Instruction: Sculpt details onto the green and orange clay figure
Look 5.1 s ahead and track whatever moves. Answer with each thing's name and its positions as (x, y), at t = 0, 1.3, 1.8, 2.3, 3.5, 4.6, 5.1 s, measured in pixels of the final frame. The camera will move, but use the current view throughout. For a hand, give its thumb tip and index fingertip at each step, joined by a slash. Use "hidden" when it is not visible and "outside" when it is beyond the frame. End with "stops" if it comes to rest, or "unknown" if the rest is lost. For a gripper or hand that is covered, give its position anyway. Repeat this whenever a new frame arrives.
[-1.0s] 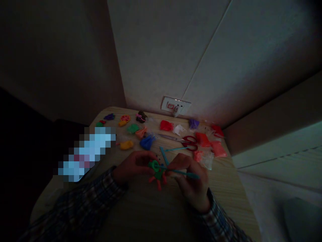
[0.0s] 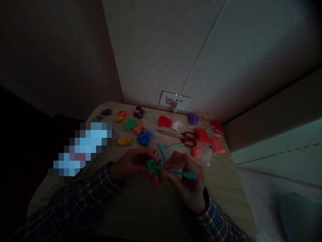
teal sculpting tool: (175, 171) (181, 162) (182, 163) (177, 168) (181, 165) (181, 159) (180, 159)
green clay head: (151, 165) (151, 164) (151, 163) (151, 163) (151, 161) stops
left hand: (153, 175)/(153, 164) (152, 175)/(154, 163) (153, 174)/(153, 162) (153, 173)/(154, 162) (153, 171)/(153, 161) (152, 164)/(154, 155) (153, 166)/(155, 158)
right hand: (161, 170)/(166, 174) (171, 164)/(164, 167) (169, 166)/(168, 169) (166, 165)/(163, 169) (173, 165)/(165, 169) (173, 159)/(167, 162) (171, 160)/(165, 166)

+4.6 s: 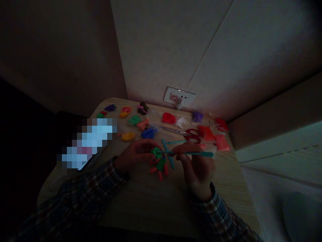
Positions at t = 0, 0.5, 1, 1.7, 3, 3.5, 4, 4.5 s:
teal sculpting tool: (187, 153) (187, 154) (186, 157) (185, 155) (184, 158) (185, 156) (189, 158) (188, 166)
right hand: (179, 154)/(173, 157) (177, 155)/(172, 160) (177, 156)/(170, 162) (175, 154)/(171, 159) (171, 154)/(170, 161) (176, 155)/(172, 160) (177, 155)/(172, 159) (175, 161)/(167, 162)

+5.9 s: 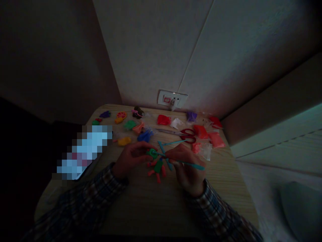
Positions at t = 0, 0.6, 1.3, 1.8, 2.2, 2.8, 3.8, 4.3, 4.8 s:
teal sculpting tool: (181, 162) (177, 158) (177, 160) (178, 154) (182, 154) (178, 151) (181, 156) stops
right hand: (171, 160)/(163, 162) (166, 156)/(160, 161) (169, 158)/(162, 161) (170, 153)/(165, 159) (173, 153)/(168, 159) (170, 152)/(167, 156) (170, 157)/(165, 162) (171, 154)/(167, 161) (177, 153)/(172, 158)

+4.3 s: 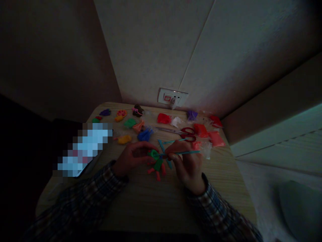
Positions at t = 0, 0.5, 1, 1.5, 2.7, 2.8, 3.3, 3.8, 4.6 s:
teal sculpting tool: (180, 153) (182, 154) (175, 149) (162, 148) (159, 145) stops
green clay head: (154, 155) (154, 154) (148, 145) (142, 139) (150, 154) (150, 154) (150, 155) (151, 157) (150, 157)
left hand: (157, 161)/(156, 152) (156, 159)/(154, 150) (153, 149)/(148, 142) (147, 144)/(145, 138) (153, 163)/(154, 155) (152, 163)/(154, 155) (153, 164)/(154, 156) (153, 168)/(153, 159) (153, 167)/(154, 160)
right hand: (171, 152)/(167, 159) (176, 151)/(172, 156) (175, 153)/(167, 150) (161, 165)/(164, 164) (158, 169)/(158, 164) stops

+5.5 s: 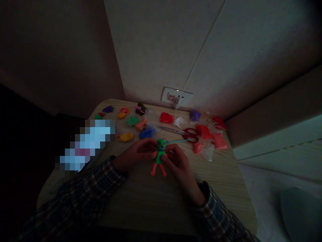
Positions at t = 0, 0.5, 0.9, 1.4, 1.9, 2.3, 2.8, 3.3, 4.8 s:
green clay head: (162, 144) (161, 148) (164, 150) (163, 152) (163, 152) (164, 153) (164, 153) (165, 153) (166, 157)
green clay body with orange limbs: (159, 157) (159, 163) (160, 165) (160, 166) (160, 167) (160, 168) (161, 166) (163, 167) (161, 170)
left hand: (157, 155)/(159, 147) (161, 161)/(159, 157) (162, 163)/(159, 159) (162, 164)/(160, 160) (162, 164)/(161, 159) (163, 166)/(161, 160) (164, 165)/(160, 159) (165, 166)/(158, 160) (163, 167)/(165, 162)
right hand: (160, 157)/(163, 154) (168, 151)/(160, 150) (166, 153)/(162, 149) (166, 155)/(160, 149) (165, 156)/(160, 151) (166, 155)/(161, 152) (167, 157)/(161, 151) stops

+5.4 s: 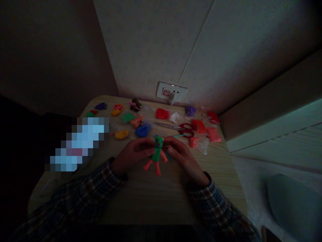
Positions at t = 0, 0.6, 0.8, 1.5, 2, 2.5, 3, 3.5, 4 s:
green clay head: (159, 141) (159, 133) (161, 133) (155, 139) (154, 140) (154, 140) (151, 136) (151, 140) (154, 147)
green clay body with orange limbs: (156, 155) (158, 145) (159, 145) (155, 151) (154, 153) (154, 154) (159, 145) (162, 149) (166, 144)
left hand: (159, 153)/(157, 148) (155, 145)/(153, 139) (153, 143)/(151, 137) (156, 139)/(155, 142) (158, 142)/(153, 147) (154, 141)/(155, 142) (152, 139)/(154, 139) (154, 145)/(156, 143) (159, 154)/(158, 144)
right hand: (166, 149)/(160, 145) (161, 146)/(161, 149) (162, 144)/(163, 148) (159, 150)/(160, 155) (158, 150)/(159, 155) (158, 151)/(159, 156) (168, 147)/(162, 143) (159, 160)/(161, 142) (169, 147)/(164, 142)

